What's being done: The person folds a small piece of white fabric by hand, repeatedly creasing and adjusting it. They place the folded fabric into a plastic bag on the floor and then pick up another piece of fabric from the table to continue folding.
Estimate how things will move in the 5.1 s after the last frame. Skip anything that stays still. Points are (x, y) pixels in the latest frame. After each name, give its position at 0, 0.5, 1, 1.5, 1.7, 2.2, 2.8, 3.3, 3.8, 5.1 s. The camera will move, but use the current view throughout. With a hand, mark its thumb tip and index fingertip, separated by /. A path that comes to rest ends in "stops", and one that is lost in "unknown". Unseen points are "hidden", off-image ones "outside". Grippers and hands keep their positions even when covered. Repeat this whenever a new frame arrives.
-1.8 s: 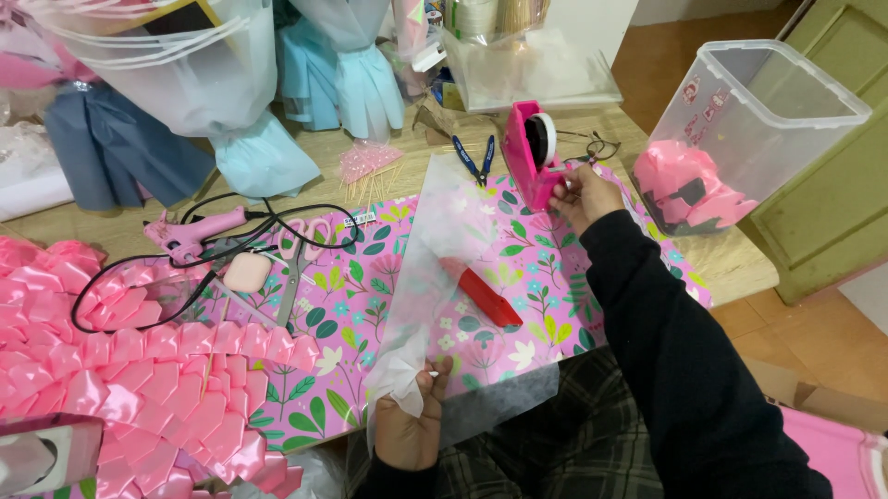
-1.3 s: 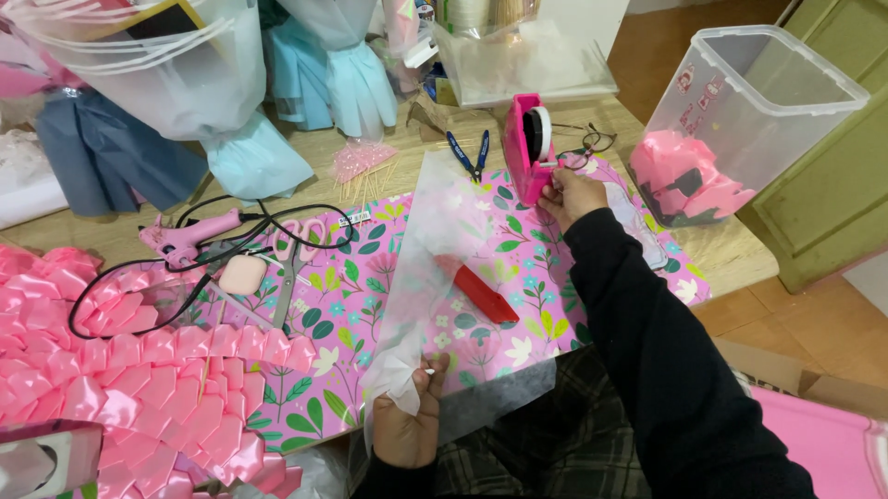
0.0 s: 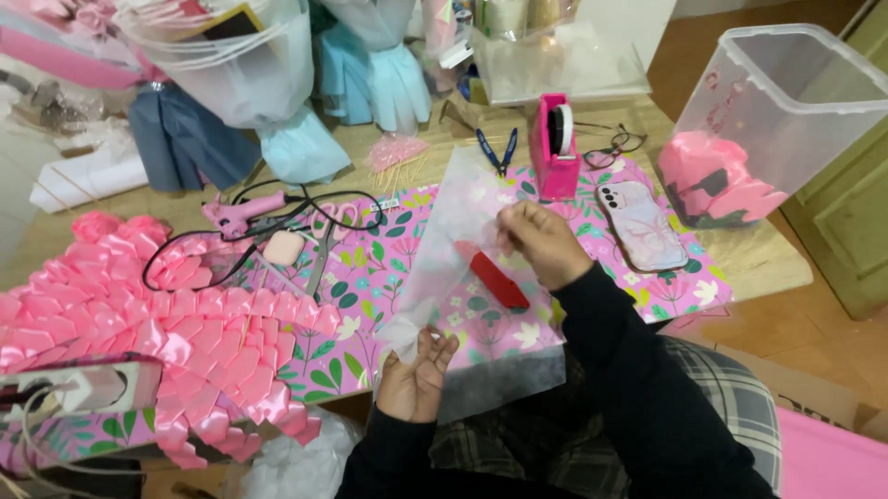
small folded white fabric piece: (400, 337) (443, 361) (457, 365) (474, 366) (466, 365) (496, 368) (521, 322) (509, 329) (508, 333) (522, 330)
left hand: (424, 335)/(425, 329) (471, 370)/(470, 358) (487, 374)/(479, 361) (491, 372)/(484, 356) (489, 380)/(488, 368) (518, 385)/(508, 359) (511, 346)/(508, 343) (519, 362)/(504, 354) (497, 357)/(492, 349) (518, 354)/(507, 344)
right hand: (506, 213)/(505, 229) (487, 388)/(491, 385) (492, 383)/(498, 377) (507, 373)/(502, 364) (500, 379)/(503, 377) (519, 385)/(507, 370) (525, 347)/(533, 341) (524, 355)/(528, 345) (523, 360)/(515, 351) (523, 348)/(524, 305)

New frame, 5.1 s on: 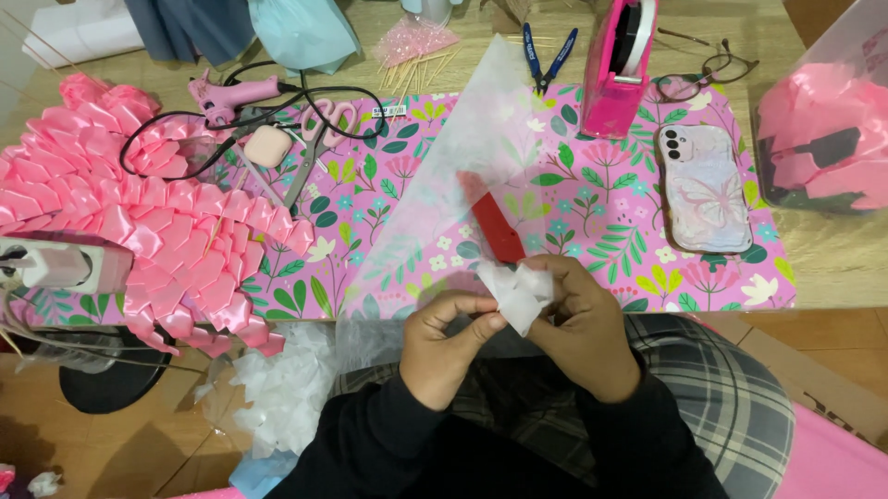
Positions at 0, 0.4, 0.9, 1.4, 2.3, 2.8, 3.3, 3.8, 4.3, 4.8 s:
small folded white fabric piece: (518, 292) (501, 301) (495, 298) (500, 300) (509, 305) (520, 309) (511, 328) (431, 337) (247, 431) hidden
left hand: (506, 318)/(497, 304) (494, 324)/(493, 301) (499, 326)/(498, 303) (497, 325)/(496, 326) (494, 324)/(489, 334) (500, 324)/(489, 321) (492, 352)/(498, 352) (397, 363)/(398, 372) (242, 424)/(250, 418) (177, 441)/(156, 411)
right hand: (512, 313)/(528, 263) (515, 325)/(522, 264) (516, 326)/(532, 252) (511, 319)/(553, 230) (515, 328)/(551, 238) (517, 331)/(559, 251) (505, 356)/(539, 245) (444, 362)/(460, 263) (246, 447)/(229, 394) (279, 401)/(252, 394)

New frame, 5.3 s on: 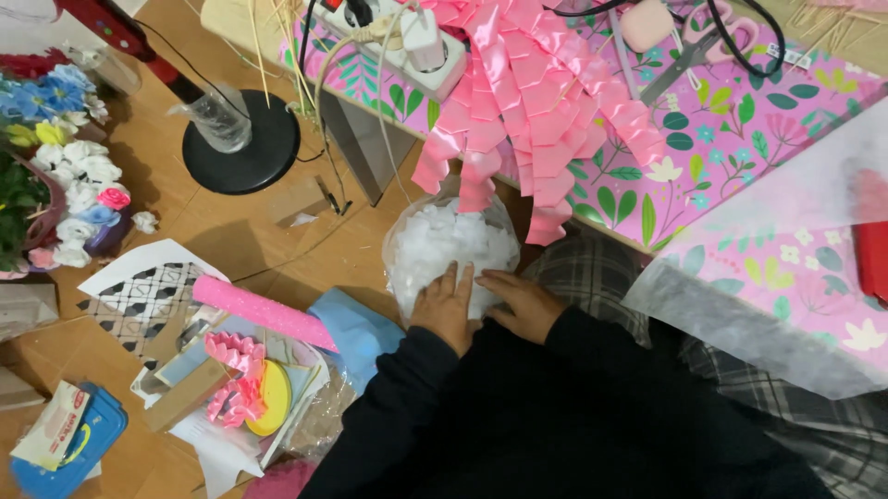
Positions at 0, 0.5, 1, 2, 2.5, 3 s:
left hand: (480, 325)/(466, 264) (445, 276)/(449, 263) (452, 290)/(453, 255) (454, 255)/(444, 247) (475, 270)/(445, 237) (423, 246)/(419, 241)
right hand: (491, 311)/(478, 277) (485, 314)/(475, 283) (488, 314)/(482, 288) (498, 309)/(490, 277) (500, 310)/(493, 266) (502, 309)/(498, 267)

